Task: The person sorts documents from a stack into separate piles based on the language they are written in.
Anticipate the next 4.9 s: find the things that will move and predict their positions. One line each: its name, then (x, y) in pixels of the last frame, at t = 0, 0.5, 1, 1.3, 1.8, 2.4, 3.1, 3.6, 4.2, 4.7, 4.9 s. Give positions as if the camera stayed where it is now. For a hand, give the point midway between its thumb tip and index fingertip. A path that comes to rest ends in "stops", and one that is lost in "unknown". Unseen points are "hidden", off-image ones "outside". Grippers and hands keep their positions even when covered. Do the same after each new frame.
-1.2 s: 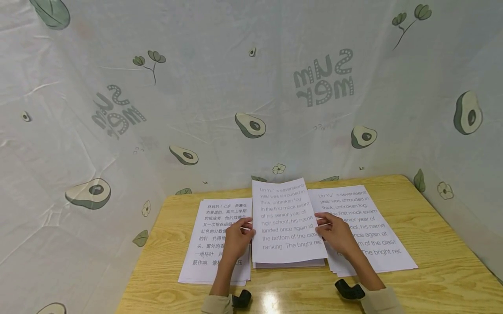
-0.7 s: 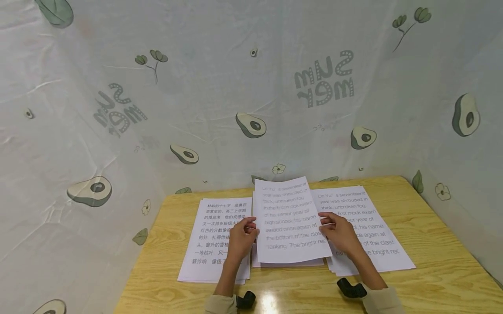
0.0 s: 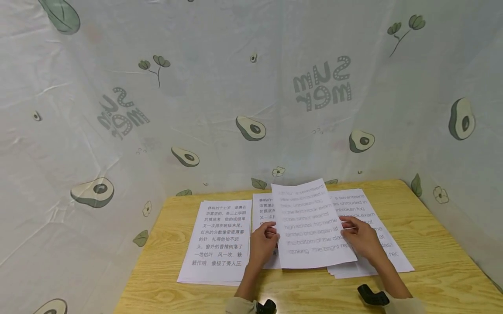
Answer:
white sheet with English text: (310, 223) (328, 224) (345, 227) (351, 227) stops
left hand: (283, 229) (300, 229) (315, 229) (322, 229) (328, 232) (320, 228) (277, 223) (263, 223) (257, 224) stops
right hand: (345, 225) (365, 227) (381, 228) (388, 228) (393, 230) (391, 227) (345, 225) (327, 224) (319, 226) (317, 228) (315, 229)

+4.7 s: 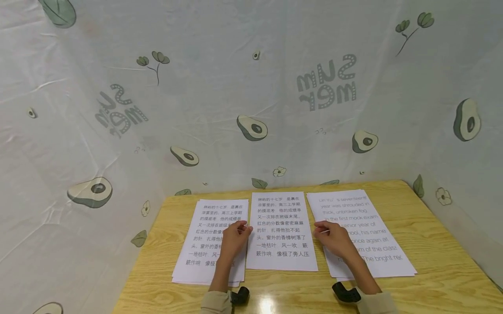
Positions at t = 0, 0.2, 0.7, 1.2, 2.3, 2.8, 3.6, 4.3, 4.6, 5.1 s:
white sheet with Chinese text: (281, 229) (281, 229) (281, 229) (282, 229) (283, 230) (283, 229) (268, 229) (246, 230) (234, 233) (221, 235)
left hand: (254, 225) (255, 226) (258, 227) (260, 226) (263, 228) (260, 227) (243, 228) (221, 231) (211, 233) (198, 234)
right hand: (318, 229) (317, 231) (313, 232) (314, 230) (314, 231) (315, 228) (302, 228) (279, 232) (269, 236) (254, 238)

